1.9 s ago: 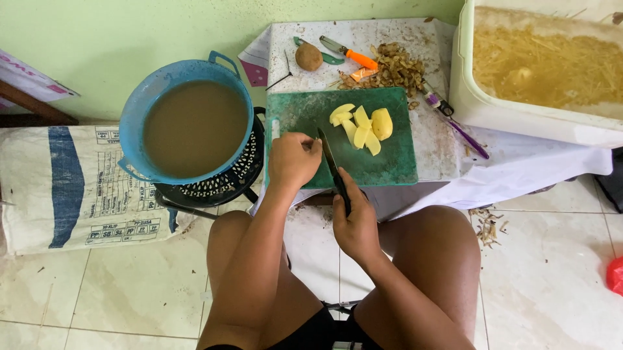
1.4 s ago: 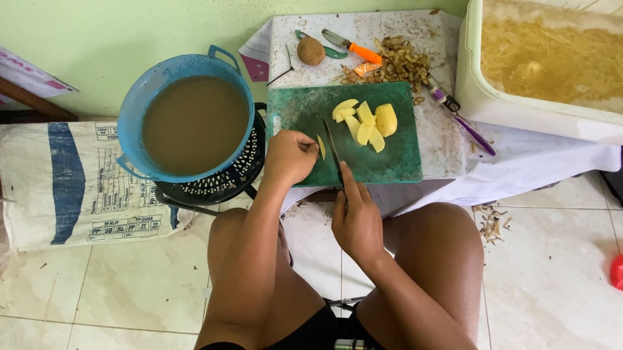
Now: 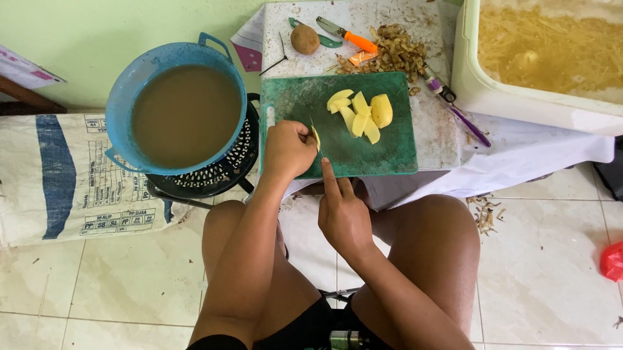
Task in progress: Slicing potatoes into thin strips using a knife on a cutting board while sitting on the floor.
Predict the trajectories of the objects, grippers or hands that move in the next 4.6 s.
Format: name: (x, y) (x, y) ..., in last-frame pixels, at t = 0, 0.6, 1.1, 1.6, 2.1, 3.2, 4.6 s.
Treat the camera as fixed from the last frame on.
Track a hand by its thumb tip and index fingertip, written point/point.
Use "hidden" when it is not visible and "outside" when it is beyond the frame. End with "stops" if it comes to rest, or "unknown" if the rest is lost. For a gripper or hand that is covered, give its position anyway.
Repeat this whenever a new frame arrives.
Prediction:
black-handled kitchen knife: (322, 157) (322, 157) (323, 154) (326, 162) (324, 155) (325, 158) (352, 164)
small thin potato piece: (315, 138) (315, 140) (318, 140) (316, 141) (315, 142) (314, 139) (317, 102)
left hand: (308, 141)/(309, 138) (308, 143)/(310, 140) (310, 142)/(310, 138) (311, 143)/(309, 137) (310, 142)/(309, 137) (306, 141)/(309, 136) (314, 110)/(305, 92)
right hand: (331, 193)/(323, 158) (331, 193)/(323, 158) (331, 191)/(325, 156) (334, 200)/(327, 165) (331, 191)/(325, 156) (331, 194)/(326, 160) (362, 199)/(348, 171)

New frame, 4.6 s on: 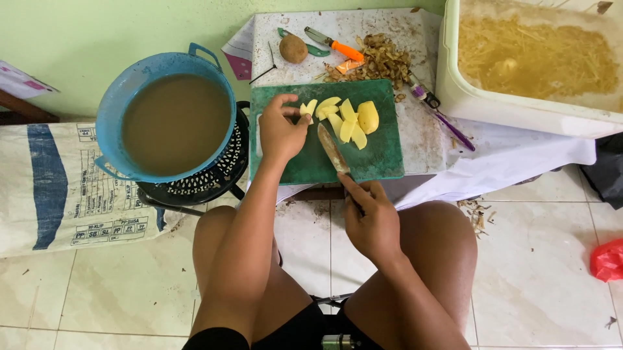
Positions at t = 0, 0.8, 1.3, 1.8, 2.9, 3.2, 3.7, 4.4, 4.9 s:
black-handled kitchen knife: (342, 168) (401, 161) (404, 150) (360, 166) (388, 135) (384, 136) (362, 127) (342, 162) (316, 160)
peeled potato chunk: (368, 117) (370, 118) (367, 98) (296, 97) (297, 128) (301, 134) (306, 140) (310, 144) (311, 143)
left hand: (305, 118)/(296, 101) (371, 135)/(373, 105) (373, 114)/(373, 81) (304, 112)/(289, 76) (305, 147)/(298, 113) (306, 153)/(303, 120) (308, 159)/(307, 129) (301, 144)/(300, 137) (305, 143)/(303, 143)
right hand: (352, 201)/(338, 175) (396, 181)/(404, 149) (405, 179)/(413, 149) (376, 181)/(371, 169) (408, 145)/(401, 134) (404, 146)/(395, 136) (381, 139)/(372, 128) (348, 194)/(349, 163) (321, 204)/(320, 169)

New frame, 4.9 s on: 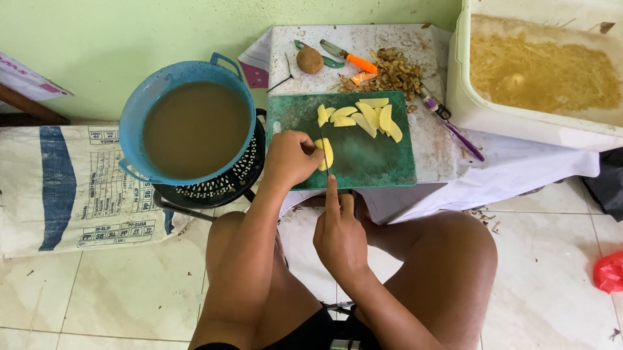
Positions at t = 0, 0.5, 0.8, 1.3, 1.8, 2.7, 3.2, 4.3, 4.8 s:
right hand: (331, 213)/(332, 179) (329, 215)/(330, 177) (329, 216)/(330, 179) (329, 215)/(331, 177) (328, 213)/(330, 174) (330, 213)/(331, 174) (328, 208)/(331, 169) (330, 199)/(331, 162) (329, 200)/(331, 164)

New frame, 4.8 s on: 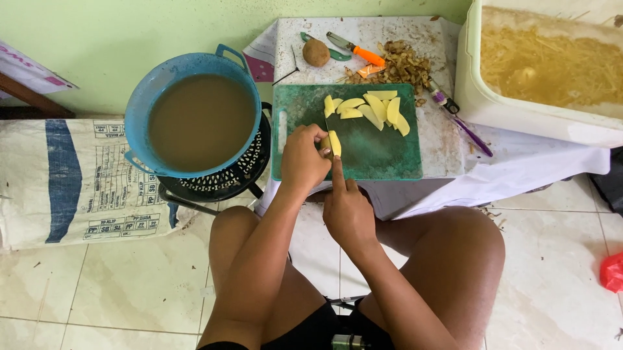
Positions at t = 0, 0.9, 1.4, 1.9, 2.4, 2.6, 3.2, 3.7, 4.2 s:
black-handled kitchen knife: (333, 154) (341, 184) (338, 174) (353, 171) (379, 159) (378, 160) (343, 164) (338, 166) (337, 168)
thick potato wedge: (335, 143) (335, 143) (335, 143) (348, 146) (377, 135) stops
right hand: (337, 196)/(339, 159) (347, 233)/(349, 195) (342, 215)/(342, 177) (359, 209)/(357, 172) (382, 195)/(384, 161) (380, 197)/(383, 162) (348, 202)/(348, 168) (343, 207)/(342, 169) (340, 210)/(341, 171)

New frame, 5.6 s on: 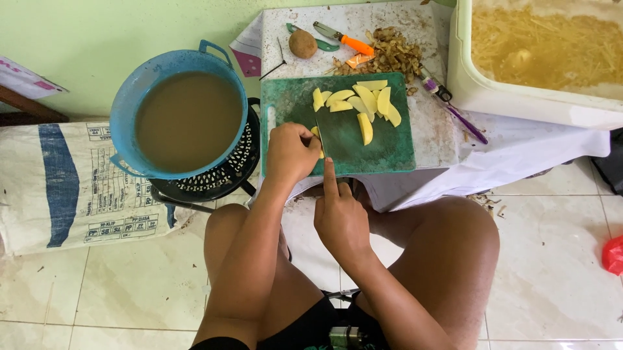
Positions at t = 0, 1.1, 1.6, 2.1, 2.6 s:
black-handled kitchen knife: (325, 156) (324, 154) (325, 158) (324, 153) (327, 171)
right hand: (330, 198)/(331, 159) (327, 198)/(329, 158) (328, 200)/(330, 162) (326, 195)/(329, 157) (331, 213)/(331, 174)

